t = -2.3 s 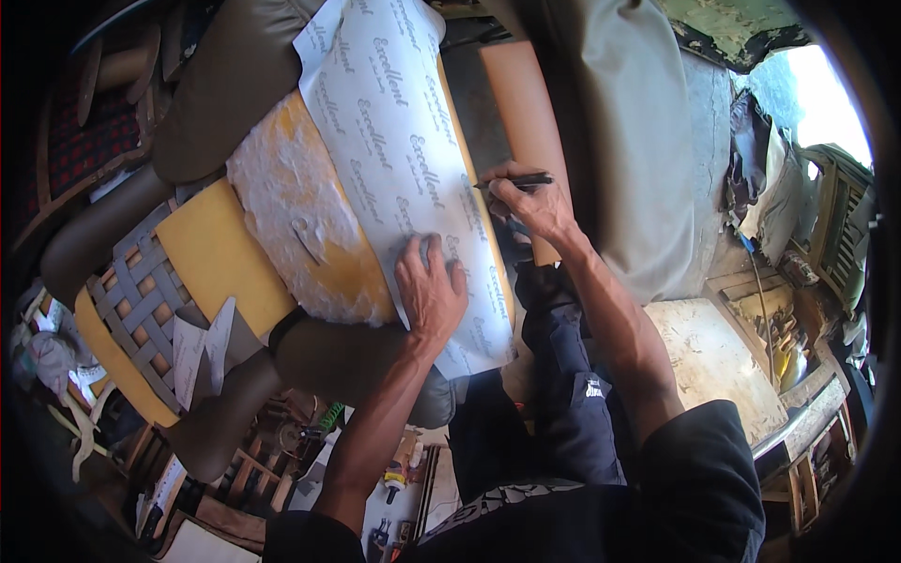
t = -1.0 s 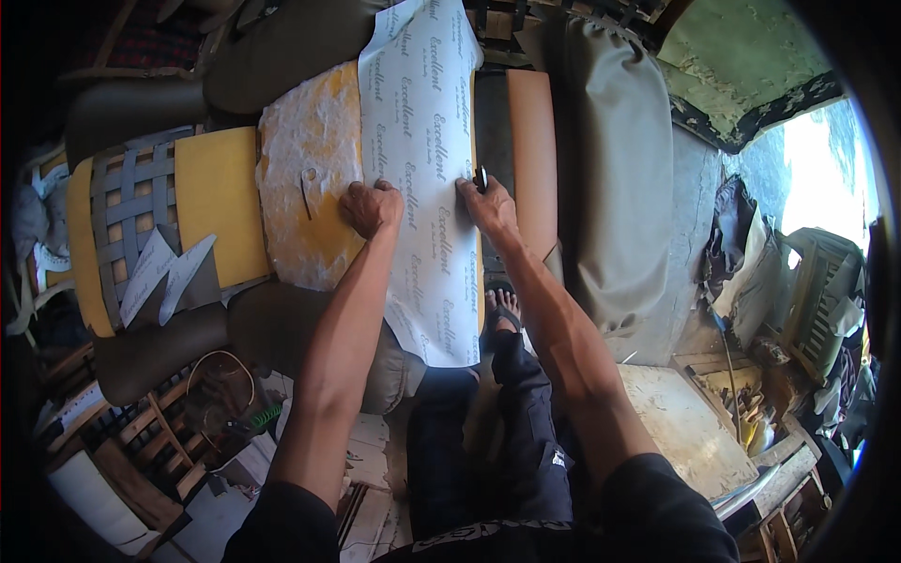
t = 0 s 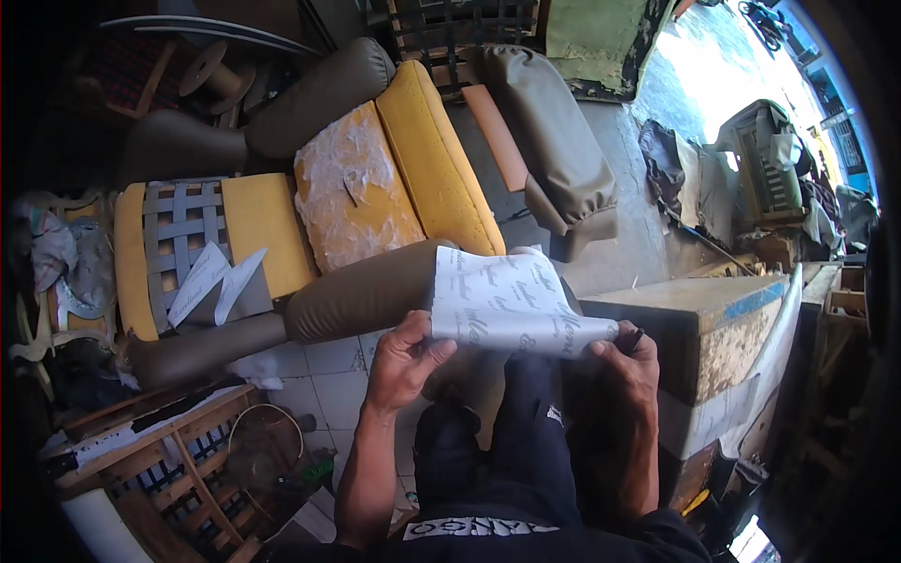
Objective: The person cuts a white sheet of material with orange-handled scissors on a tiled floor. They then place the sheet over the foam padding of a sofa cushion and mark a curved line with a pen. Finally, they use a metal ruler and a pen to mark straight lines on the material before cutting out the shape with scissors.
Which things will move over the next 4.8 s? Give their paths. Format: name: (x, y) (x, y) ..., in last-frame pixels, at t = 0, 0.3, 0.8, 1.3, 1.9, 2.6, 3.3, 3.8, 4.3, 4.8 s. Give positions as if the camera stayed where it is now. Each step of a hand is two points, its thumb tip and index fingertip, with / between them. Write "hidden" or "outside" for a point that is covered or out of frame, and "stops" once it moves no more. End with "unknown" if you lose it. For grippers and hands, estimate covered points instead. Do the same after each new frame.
white printed sheet of material: (504, 303) (540, 398) (499, 397) (501, 360) (493, 346) (494, 348) (496, 342) stops
black pen: (635, 336) (634, 409) (539, 434) (537, 362) (530, 396) hidden hidden hidden hidden hidden
left hand: (452, 336)/(456, 323) (489, 371)/(483, 361) (517, 438)/(517, 431) (483, 361)/(484, 353) (467, 392)/(469, 388) (465, 386)/(461, 383) (464, 367)/(459, 367) (463, 367)/(457, 367) (465, 369)/(456, 365) (505, 383)/(511, 368)
right hand: (589, 340)/(593, 332) (601, 410)/(604, 407) (522, 443)/(530, 418) (538, 371)/(537, 363) (532, 401)/(537, 390) (511, 387)/(516, 387) (522, 353)/(523, 354) (521, 353)/(522, 354) (526, 356)/(528, 355) (564, 392)/(570, 387)

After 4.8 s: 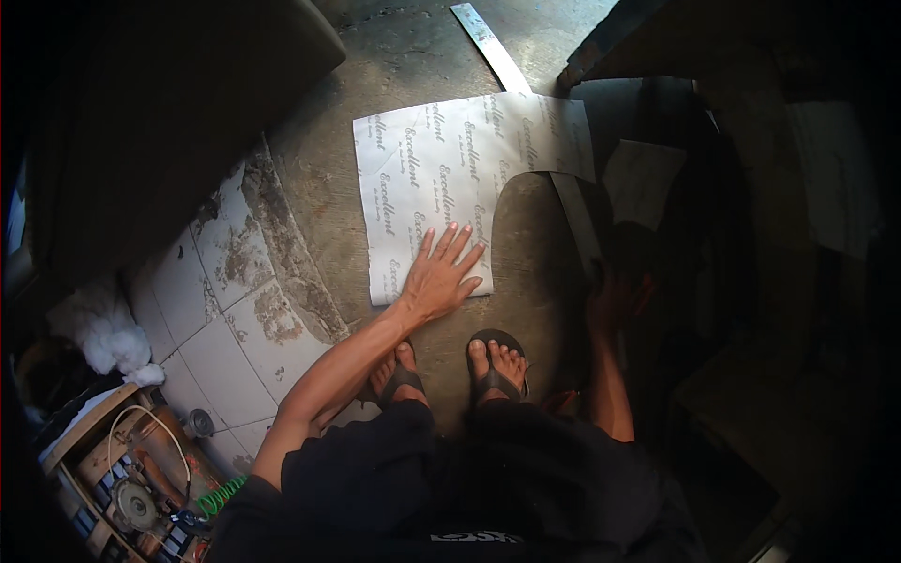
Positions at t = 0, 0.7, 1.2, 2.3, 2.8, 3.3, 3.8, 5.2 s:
long metal ruler: (563, 180) (563, 180) (616, 115) (460, 196) (461, 198) (458, 197) (458, 204) (468, 221)
left hand: (478, 279)/(482, 245) (479, 279)/(482, 240) (482, 280)/(485, 241) (458, 205)/(449, 167) (456, 203)/(449, 166) (454, 203)/(446, 167) (458, 206)/(451, 169) (474, 241)/(462, 174)
right hand: (599, 276)/(608, 265) (591, 258)/(617, 252) (672, 236)/(688, 235) (464, 329)/(489, 305) (463, 336)/(489, 313) (458, 342)/(483, 317) (463, 346)/(485, 322) (482, 119)/(487, 118)

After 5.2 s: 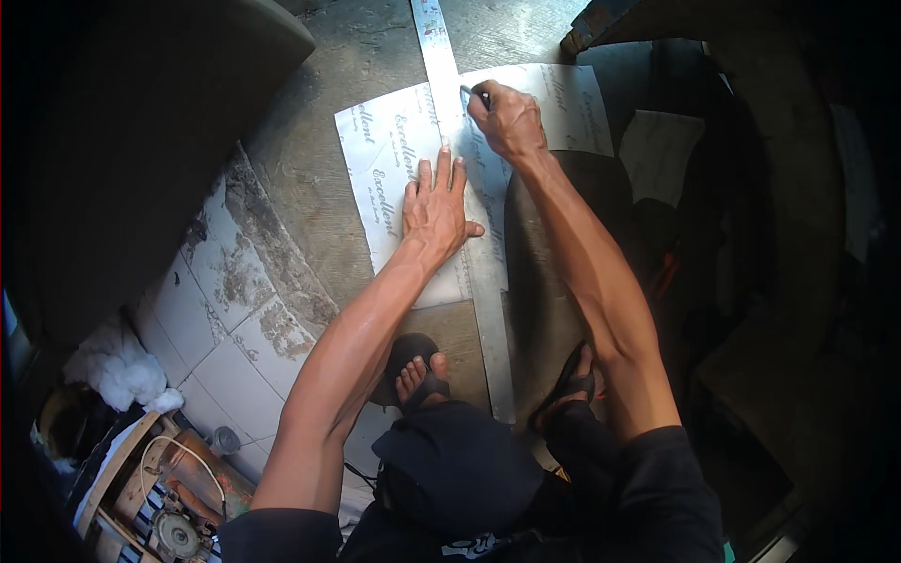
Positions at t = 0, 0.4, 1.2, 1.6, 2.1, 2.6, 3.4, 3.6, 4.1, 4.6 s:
black pen: (477, 94) (509, 311) (616, 245) hidden hidden hidden hidden hidden hidden hidden
long metal ruler: (472, 211) (472, 211) (472, 211) (472, 211) (473, 212) (473, 217) (603, 145) stops
orange-handled scissors: (612, 377) (612, 377) (612, 377) (612, 377) (612, 377) (612, 377) (616, 364) (617, 360) (620, 352) (588, 356)
left hand: (481, 232)/(461, 159) (480, 230)/(459, 160) (476, 227)/(455, 157) (477, 223)/(452, 156) (442, 186)/(431, 164) (440, 192)/(436, 171) (471, 222)/(463, 203) (480, 279)/(479, 272) (492, 281)/(492, 273) (491, 282)/(490, 275)
right hand: (478, 97)/(485, 95) (510, 316)/(519, 314) (613, 283)/(624, 258) (604, 369)/(625, 353) (478, 303)/(507, 271) (477, 303)/(512, 268) (615, 356)/(633, 334) (597, 372)/(620, 350) (622, 339)/(640, 326) (588, 353)/(613, 337)

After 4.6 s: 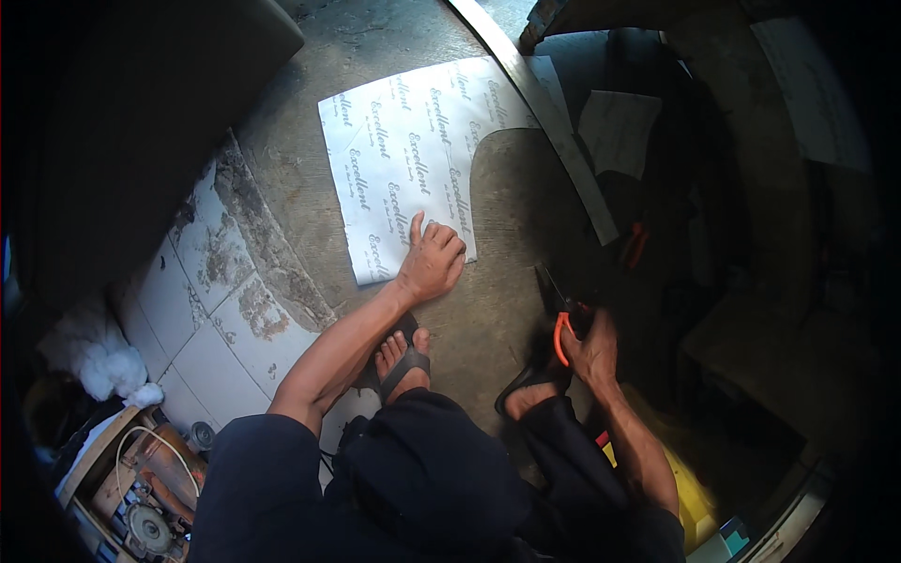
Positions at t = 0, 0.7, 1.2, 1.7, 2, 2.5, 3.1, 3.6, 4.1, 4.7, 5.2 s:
white printed sheet of material: (398, 166) (398, 166) (398, 166) (398, 166) (416, 159) (413, 160) (418, 151) (415, 148) (411, 146) (407, 140) (400, 140)
orange-handled scissors: (563, 317) (483, 310) (476, 305) (474, 303) (477, 301) (473, 280) (475, 258) (471, 241) (468, 221) (460, 195) (452, 166)
left hand: (463, 257)/(462, 249) (460, 268)/(462, 257) (458, 271)/(463, 263) (458, 270)/(462, 262) (457, 267)/(462, 258) (448, 251)/(451, 243) (432, 229)/(434, 226) (411, 217)/(413, 211) (396, 213)/(400, 206) (392, 213)/(396, 210) (396, 216)/(400, 215)
right hand: (566, 324)/(590, 308) (472, 314)/(487, 335) (465, 306)/(481, 328) (462, 304)/(480, 326) (460, 300)/(481, 319) (455, 282)/(475, 302) (450, 258)/(471, 280) (446, 239)/(466, 262) (441, 220)/(461, 244) (437, 196)/(455, 224) (436, 169)/(454, 199)

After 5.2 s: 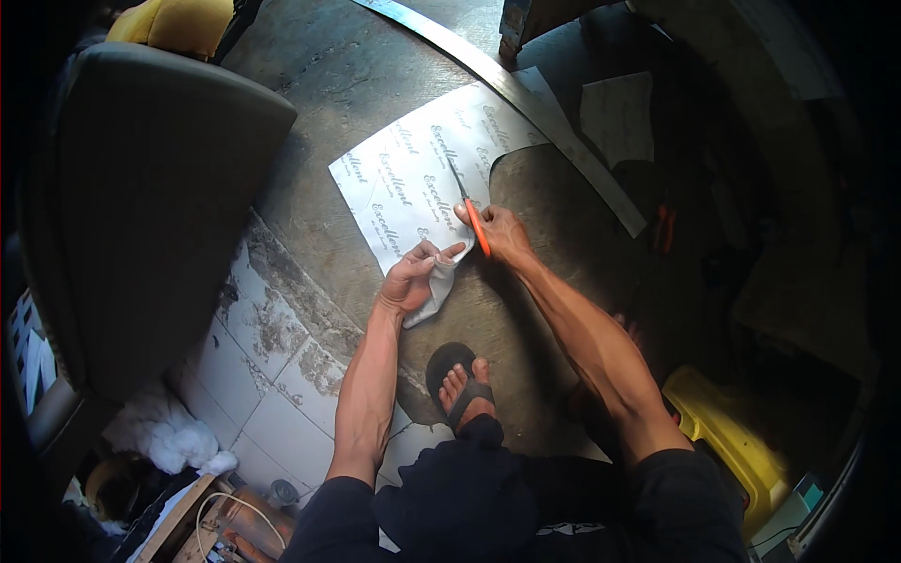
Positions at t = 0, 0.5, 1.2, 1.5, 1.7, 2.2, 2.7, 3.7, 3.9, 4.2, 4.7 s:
white printed sheet of material: (414, 190) (424, 213) (423, 212) (422, 212) (423, 212) (425, 214) (422, 216) (412, 220) (422, 224) (405, 246) (399, 219)
orange-handled scissors: (469, 204) (428, 213) (393, 218) (384, 200) (372, 181) (378, 172) (526, 256) (518, 291) stops
white printed offcut with curved edge: hidden hidden hidden hidden hidden (471, 114) (538, 169) hidden hidden hidden hidden
left hand: (429, 260)/(433, 258) (492, 273)/(491, 252) (500, 278)/(498, 264) (501, 276)/(500, 260) (502, 274)/(501, 255) (502, 277)/(503, 252) (494, 276)/(501, 247) (457, 311)/(456, 301) (454, 315)/(453, 312) (410, 342)/(409, 340) (319, 259)/(323, 255)
right hand: (456, 207)/(481, 229) (472, 191)/(485, 220) (456, 179)/(472, 204) (449, 167)/(468, 190) (445, 142)/(459, 170) (435, 137)/(456, 160) (563, 267)/(575, 251) (637, 88)/(641, 85) (480, 144)/(488, 124) (431, 163)/(442, 145) (491, 220)/(497, 225)

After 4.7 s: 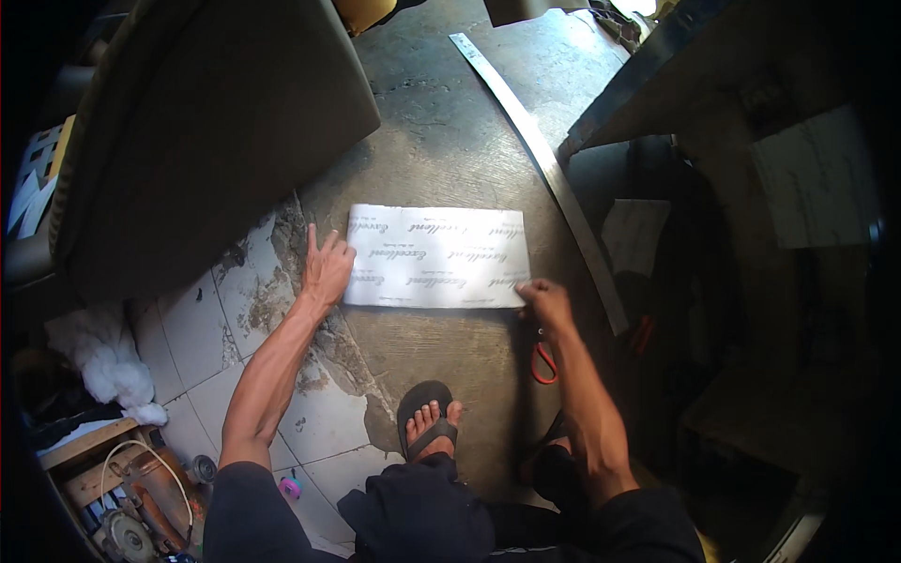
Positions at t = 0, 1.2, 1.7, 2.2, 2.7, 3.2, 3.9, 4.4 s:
white printed sheet of material: (436, 256) (448, 272) stops
orange-handled scissors: (542, 350) (545, 377) (528, 388) (534, 382) (527, 381) (518, 382) (518, 371) (520, 365)
left hand: (353, 261)/(358, 259) (497, 338)/(504, 327) (506, 342)/(515, 333) (512, 342)/(515, 334) (506, 349)/(514, 341) (506, 348)/(515, 339) (509, 356)/(515, 348) (505, 359)/(508, 352)
right hand: (517, 286)/(519, 293) (533, 381)/(541, 387) (509, 385)/(505, 403) (514, 375)/(502, 394) (509, 375)/(501, 399) (509, 379)/(500, 401) (517, 370)/(505, 392) (522, 361)/(511, 382)

